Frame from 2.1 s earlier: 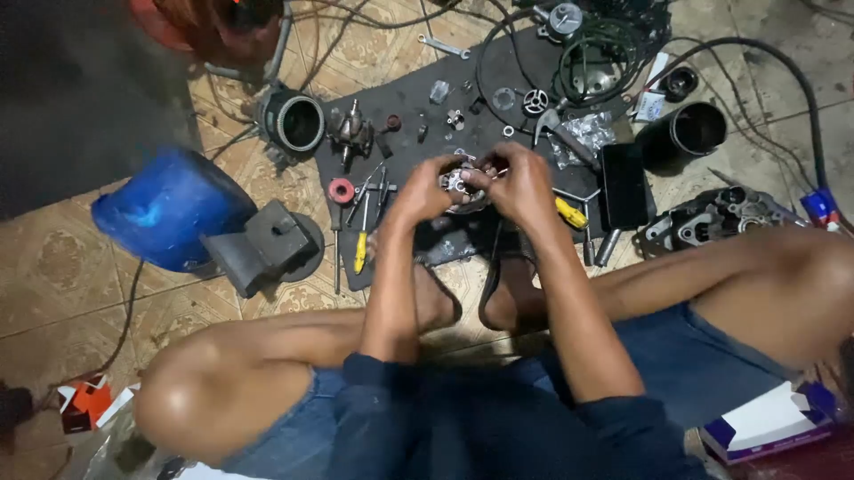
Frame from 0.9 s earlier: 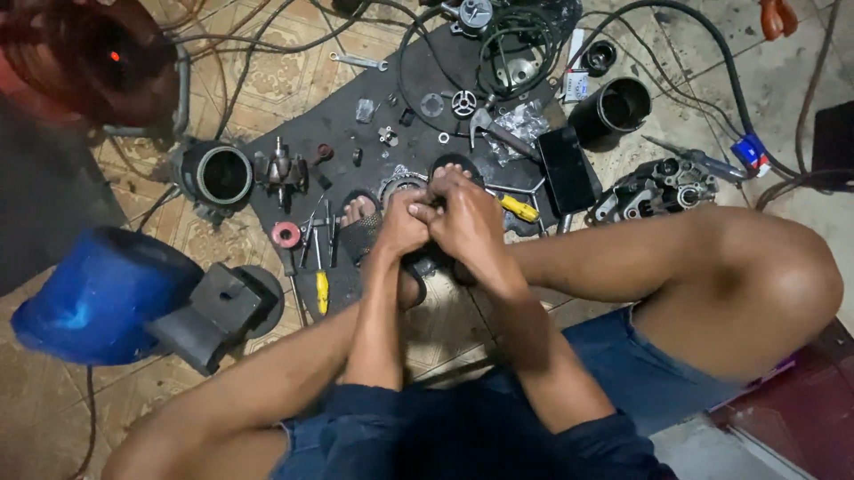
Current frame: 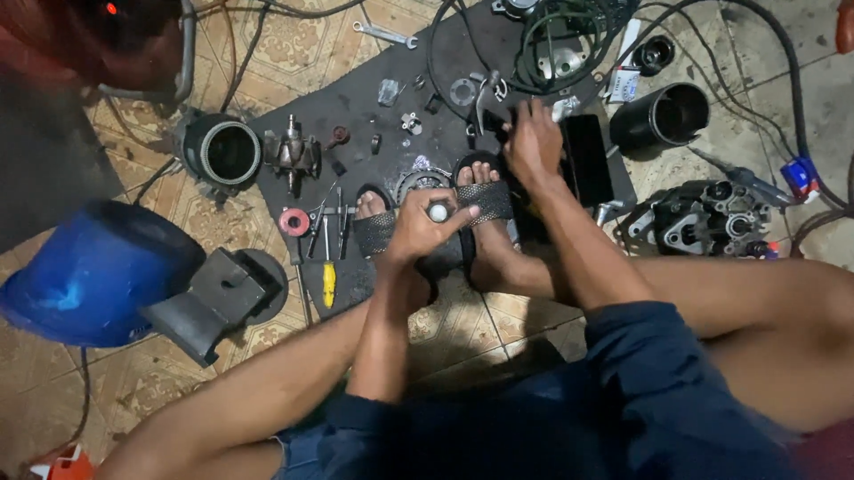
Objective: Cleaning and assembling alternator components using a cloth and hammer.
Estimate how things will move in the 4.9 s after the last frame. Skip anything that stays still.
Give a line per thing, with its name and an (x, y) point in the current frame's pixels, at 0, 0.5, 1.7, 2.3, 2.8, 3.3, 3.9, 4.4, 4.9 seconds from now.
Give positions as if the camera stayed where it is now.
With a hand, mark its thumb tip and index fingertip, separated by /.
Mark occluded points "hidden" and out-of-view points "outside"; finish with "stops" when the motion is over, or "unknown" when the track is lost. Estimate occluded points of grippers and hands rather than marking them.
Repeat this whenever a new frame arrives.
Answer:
claw hammer: (510, 123) (502, 76) (464, 167) (517, 243) (511, 231) (490, 229) (656, 268) (630, 280) (500, 219)
dark impact screwdriver with silver cap: (438, 212) (433, 205) (441, 208) (451, 213) (453, 214) (436, 216) (458, 212) (456, 212) (457, 205)
left hand: (469, 213)/(449, 222) (468, 207)/(445, 215) (459, 215)/(449, 216) (478, 216)/(463, 220) (482, 220)/(465, 220) (476, 216)/(469, 205) (487, 216)/(466, 225) (481, 215)/(463, 219) (470, 222)/(466, 207)
right hand: (507, 132)/(522, 105) (507, 85)/(498, 59) (430, 207)/(451, 164) (499, 254)/(511, 242) (495, 248)/(512, 240) (493, 249)/(510, 251) (593, 284)/(584, 254) (589, 255)/(549, 244) (511, 224)/(513, 216)

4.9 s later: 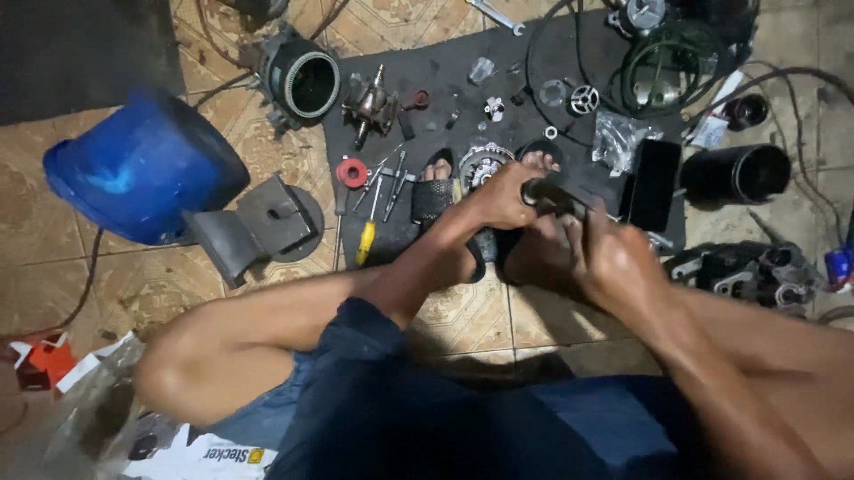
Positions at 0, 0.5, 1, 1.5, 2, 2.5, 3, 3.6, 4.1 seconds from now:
claw hammer: (576, 219) (564, 171) (560, 165) (556, 157) (552, 165) (552, 168) (543, 167) (543, 167) (536, 157)
dark impact screwdriver with silver cap: (530, 193) (524, 201) (521, 200) (513, 186) (520, 184) (525, 184) (517, 183) (521, 184) (515, 177)
left hand: (538, 214)/(538, 199) (546, 226)/(539, 199) (527, 194)/(532, 209) (511, 202)/(521, 177) (494, 191)/(503, 169) (500, 201)/(504, 181) (505, 192)/(508, 174) (498, 196)/(510, 186) (506, 193)/(508, 168)
right hand: (584, 226)/(588, 219) (524, 198)/(559, 173) (532, 197)/(555, 158) (523, 182)/(553, 153) (522, 210)/(545, 168) (522, 212)/(544, 177) (515, 202)/(544, 174) (513, 203)/(541, 172) (517, 197)/(541, 164)

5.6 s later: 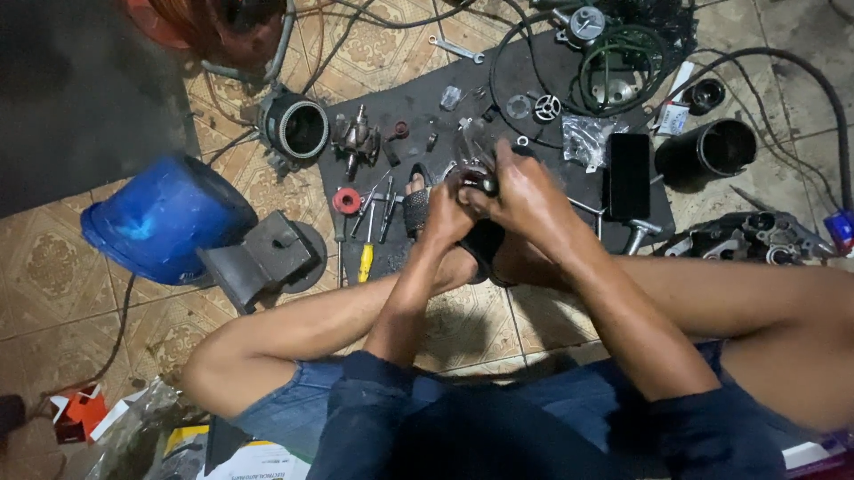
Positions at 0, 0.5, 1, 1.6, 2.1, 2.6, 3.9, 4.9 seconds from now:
claw hammer: (491, 160) (484, 166) (483, 166) (487, 162) (485, 159) (479, 170) (744, 82) (499, 151)
dark impact screwdriver with silver cap: (482, 184) (476, 193) (468, 196) (469, 190) (478, 191) (479, 195) (631, 106) (474, 167)
left hand: (479, 198)/(482, 180) (483, 210)/(475, 200) (466, 203)/(464, 198) (476, 205)/(470, 208) (462, 184)/(466, 188) (478, 194)/(472, 196) (472, 170)/(472, 160) (457, 180)/(464, 170)
right hand: (474, 200)/(493, 167) (485, 202)/(495, 173) (478, 206)/(490, 172) (478, 193)/(487, 168) (485, 191)/(492, 164) (484, 199)/(487, 170) (665, 91)/(707, 57) (483, 174)/(497, 166)

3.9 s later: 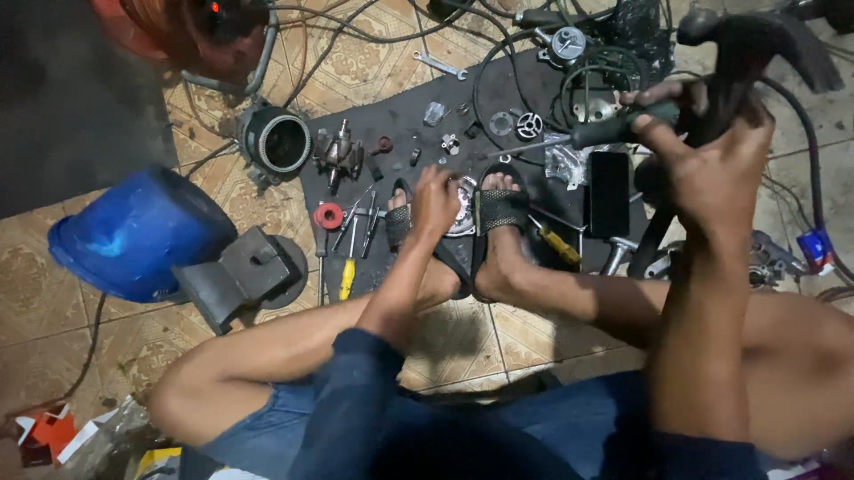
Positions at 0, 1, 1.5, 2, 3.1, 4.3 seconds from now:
claw hammer: (714, 113) (480, 169) (475, 174) (471, 171) (471, 172) (481, 167)
dark impact screwdriver with silver cap: (607, 132) (457, 184) (449, 182) (445, 183) (444, 181) (456, 181)
left hand: (456, 185)/(456, 175) (441, 195)/(447, 185) (440, 194)/(443, 184) (437, 197)/(441, 186) (435, 199)/(444, 182) (465, 196)/(463, 191)
right hand: (640, 119)/(679, 88) (465, 192)/(478, 184) (451, 180)/(472, 186) (450, 183)/(469, 186) (435, 179)/(459, 177) (460, 191)/(477, 177)

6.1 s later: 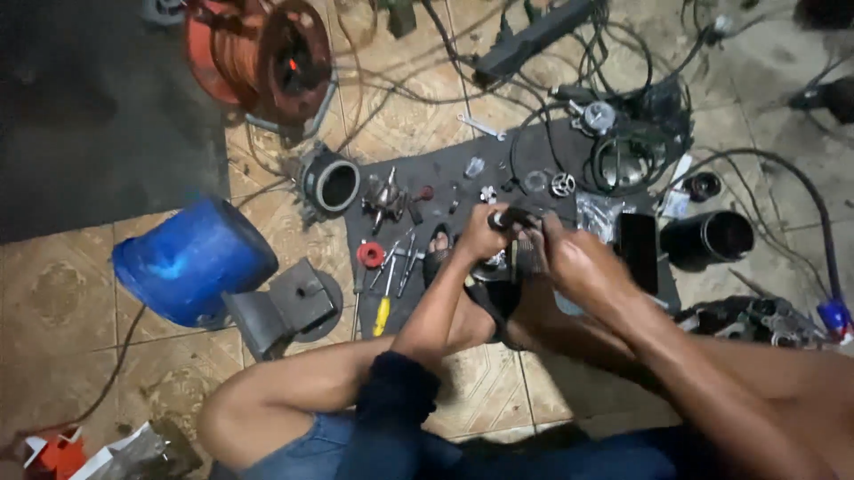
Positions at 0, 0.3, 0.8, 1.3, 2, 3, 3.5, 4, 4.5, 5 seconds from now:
claw hammer: (544, 235) (694, 188) (590, 182) (610, 183) (763, 173) (568, 247) (585, 246) stops
dark impact screwdriver with silver cap: (498, 220) (495, 220) (492, 222) (487, 221) (475, 208) (483, 213) (481, 208) (469, 210) stops
left hand: (518, 226)/(508, 226) (517, 220)/(505, 230) (513, 222)/(500, 227) (511, 218)/(499, 221) (501, 212)/(485, 193) (488, 232)/(486, 201) (494, 231)/(481, 202) (488, 236)/(474, 216) (480, 239)/(479, 225) (478, 233)/(469, 218)
right hand: (548, 237)/(555, 252) (653, 207)/(652, 193) (585, 174)/(576, 226) (585, 185)/(571, 212) (717, 158)/(698, 185) (560, 234)/(570, 226) (485, 206)/(504, 203) (470, 222)/(482, 188) (481, 231)/(479, 206) (480, 227)/(487, 217)

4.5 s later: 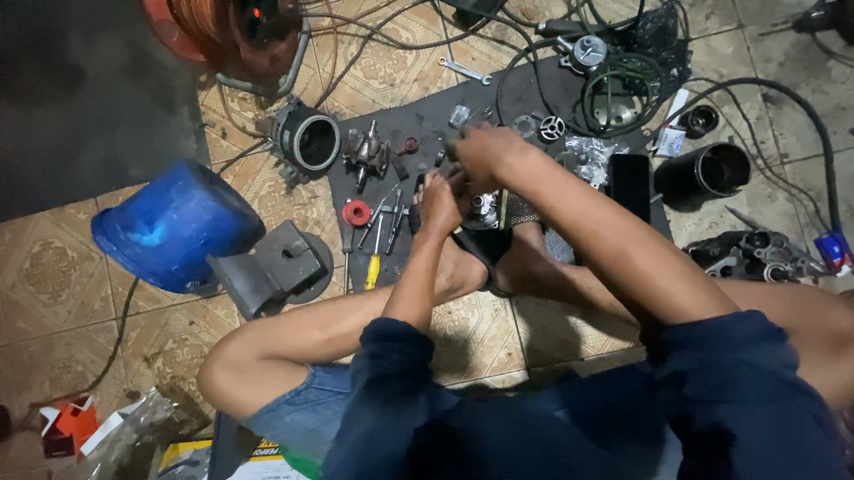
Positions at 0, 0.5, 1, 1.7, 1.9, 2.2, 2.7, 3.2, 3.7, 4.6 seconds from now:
dark impact screwdriver with silver cap: (456, 160) (457, 159) (459, 163) (461, 169) (457, 171) (457, 170) (455, 165) (456, 163) (460, 167) (508, 166)
left hand: (471, 195)/(468, 180) (468, 189)/(458, 175) (463, 187)/(455, 188) (463, 190)/(460, 183) (465, 191)/(459, 183) (465, 191)/(459, 180) (466, 194)/(455, 191) (470, 194)/(457, 185) (473, 181)/(462, 192) (458, 203)/(455, 206)
right hand: (468, 184)/(465, 159) (466, 180)/(473, 169) (470, 166)/(476, 167) (465, 164)/(476, 170) (457, 165)/(469, 169) (460, 173)/(467, 170) (463, 164)/(456, 153) (458, 165)/(456, 141) (466, 164)/(468, 158) (511, 162)/(517, 126)

